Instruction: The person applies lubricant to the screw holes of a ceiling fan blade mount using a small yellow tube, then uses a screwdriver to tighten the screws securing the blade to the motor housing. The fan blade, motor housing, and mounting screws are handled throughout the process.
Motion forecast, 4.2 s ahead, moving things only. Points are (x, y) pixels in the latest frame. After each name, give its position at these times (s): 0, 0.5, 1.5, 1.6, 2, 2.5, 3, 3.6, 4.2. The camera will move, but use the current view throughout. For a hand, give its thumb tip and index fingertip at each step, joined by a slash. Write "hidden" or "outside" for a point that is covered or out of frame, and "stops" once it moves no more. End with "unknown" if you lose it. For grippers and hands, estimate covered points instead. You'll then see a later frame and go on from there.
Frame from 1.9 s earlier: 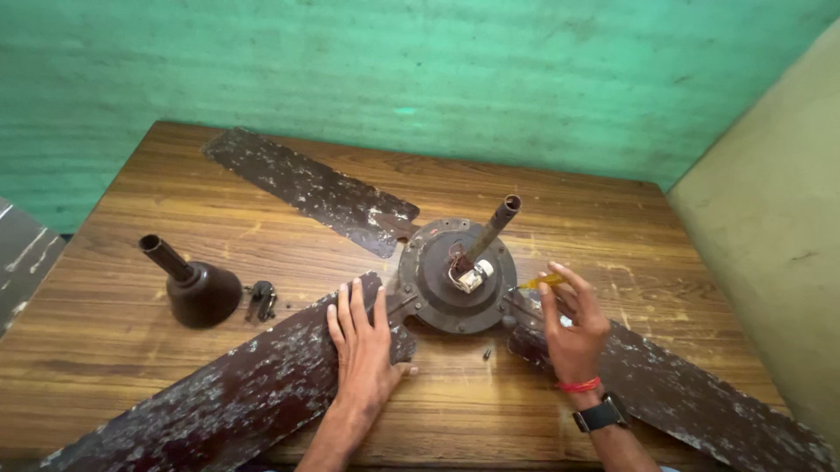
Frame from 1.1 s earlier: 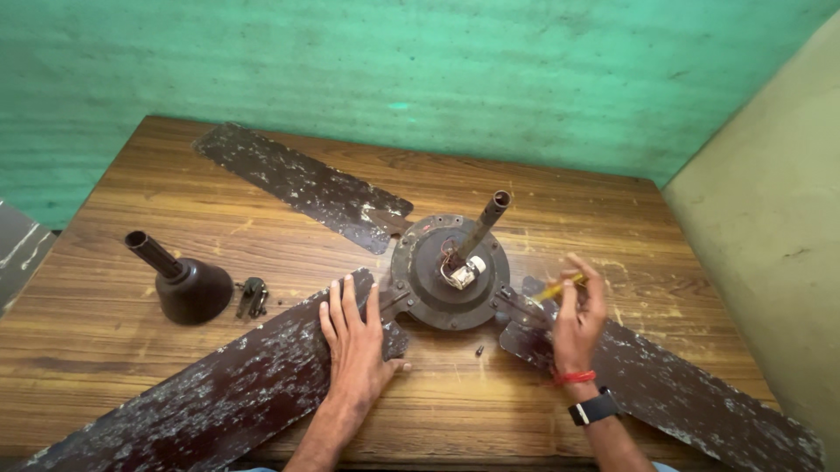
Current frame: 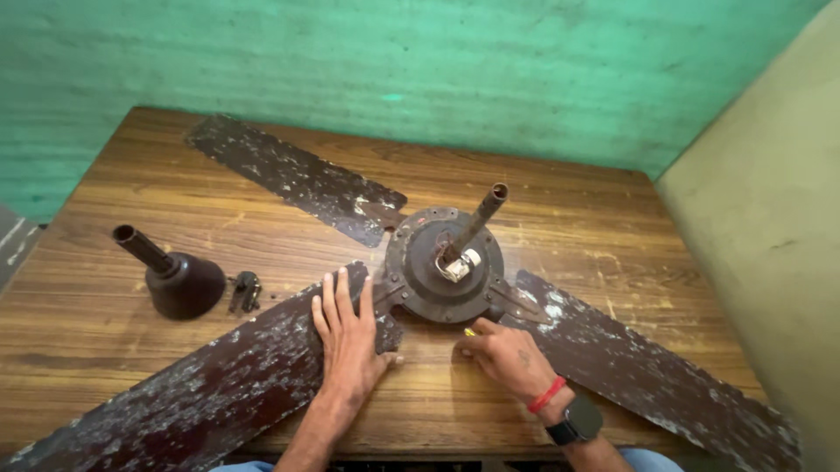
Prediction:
left hand: (400, 363)/(365, 276) (399, 361)/(365, 279) (412, 342)/(407, 298) (420, 367)/(427, 338) (448, 380)/(448, 373) (436, 368)/(445, 359) (431, 371)/(439, 362) stops
right hand: (474, 354)/(458, 346) (478, 354)/(461, 338) (453, 377)/(441, 369) (469, 378)/(456, 366) (467, 373)/(455, 359) (461, 375)/(448, 353) (462, 373)/(454, 364) (454, 374)/(450, 367) (458, 376)/(446, 353)

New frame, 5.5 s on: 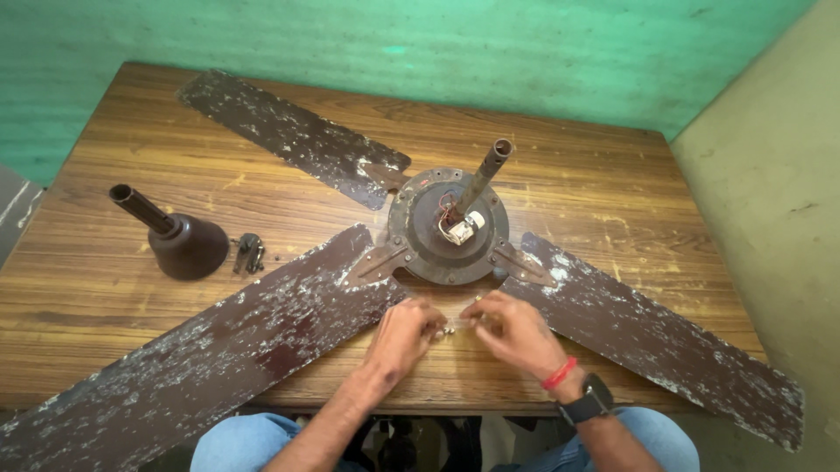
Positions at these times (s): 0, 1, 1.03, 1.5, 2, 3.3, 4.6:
small yellow screwdriver: (472, 321) (549, 241) (550, 241) (541, 232) (526, 239) (513, 250) (513, 251)
left hand: (433, 331)/(441, 325) (429, 294)/(387, 227) (430, 297)/(383, 225) (425, 307)/(376, 218) (424, 303)/(378, 230) stops
right hand: (477, 326)/(465, 321) (565, 236)/(573, 217) (566, 235)/(576, 215) (544, 231)/(573, 194) (518, 245)/(529, 212) (513, 256)/(509, 232) (516, 256)/(513, 224)

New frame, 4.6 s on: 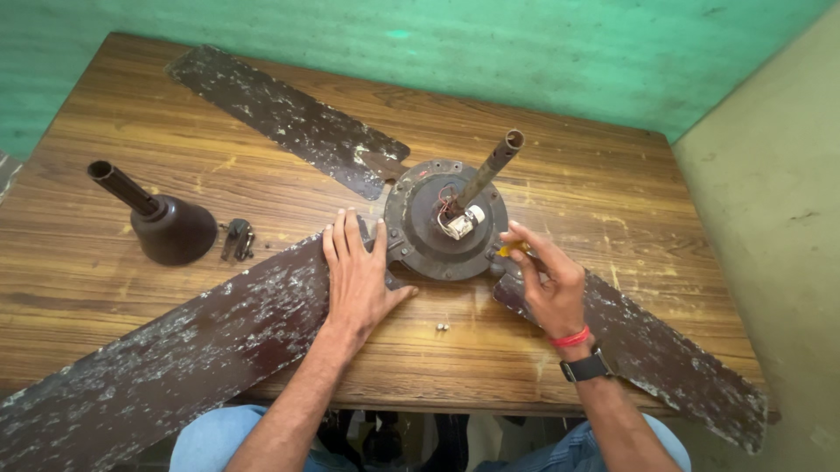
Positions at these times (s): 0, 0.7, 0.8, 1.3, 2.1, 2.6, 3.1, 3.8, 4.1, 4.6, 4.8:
small yellow screwdriver: (512, 248) (512, 250) (514, 249) (506, 251) (511, 250) (508, 251) (510, 248) (504, 248) (507, 246) (510, 231) (508, 226)
right hand: (515, 253)/(513, 221) (510, 255)/(522, 223) (516, 253)/(528, 224) (515, 256)/(512, 236) (515, 256)/(525, 232) (512, 255)/(523, 239) (519, 251)/(523, 232) (511, 252)/(518, 233) (511, 251)/(519, 230) (501, 236)/(515, 213) (501, 231)/(514, 206)

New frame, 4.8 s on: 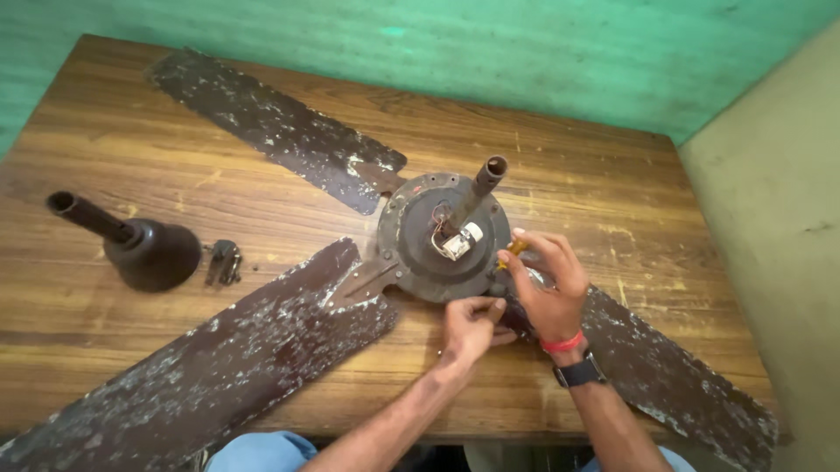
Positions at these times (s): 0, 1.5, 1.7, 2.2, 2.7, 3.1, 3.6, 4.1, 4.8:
right hand: (505, 255)/(519, 230) (517, 270)/(528, 253) (513, 271)/(527, 254) (519, 270)/(536, 248) (520, 268)/(530, 252) (522, 270)/(534, 255) (522, 269)/(535, 254) (522, 270)/(537, 254) (526, 268)/(541, 249)

